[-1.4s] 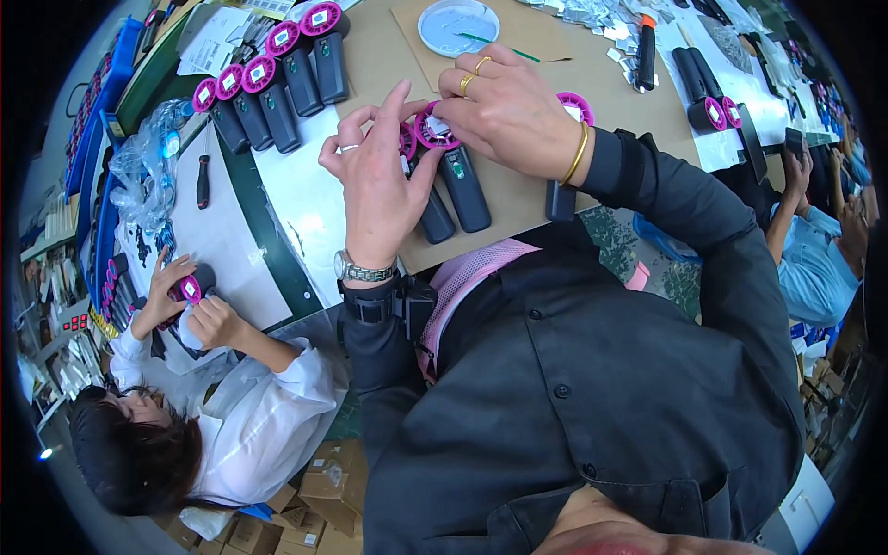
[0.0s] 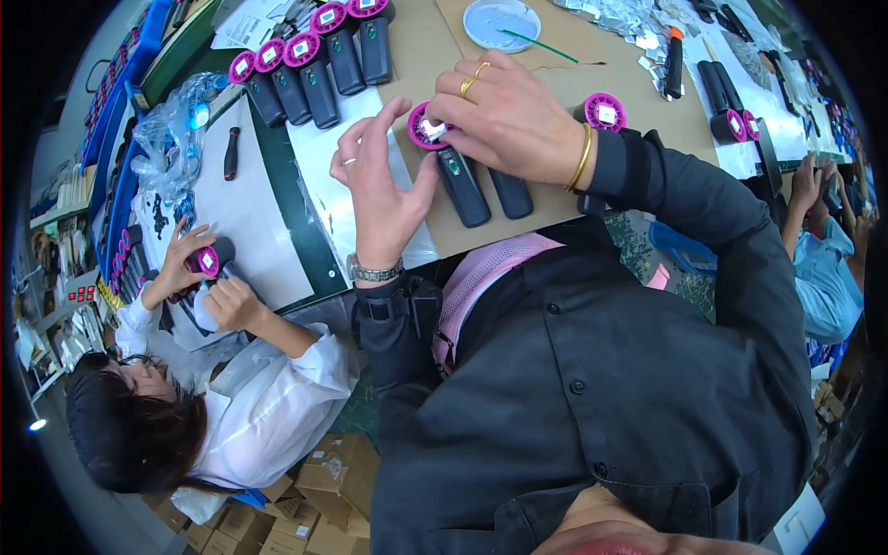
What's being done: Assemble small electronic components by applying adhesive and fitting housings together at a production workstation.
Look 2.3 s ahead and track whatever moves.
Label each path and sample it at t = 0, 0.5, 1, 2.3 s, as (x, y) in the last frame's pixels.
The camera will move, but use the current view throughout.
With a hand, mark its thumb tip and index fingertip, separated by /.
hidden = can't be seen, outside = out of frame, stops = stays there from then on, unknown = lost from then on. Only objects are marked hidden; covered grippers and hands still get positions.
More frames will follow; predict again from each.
left hand: (433, 160)/(404, 102) (435, 155)/(400, 96) (434, 151)/(394, 92) (466, 154)/(424, 93)
right hand: (452, 141)/(439, 118) (442, 128)/(431, 109) (444, 127)/(424, 115) (579, 81)/(578, 68)

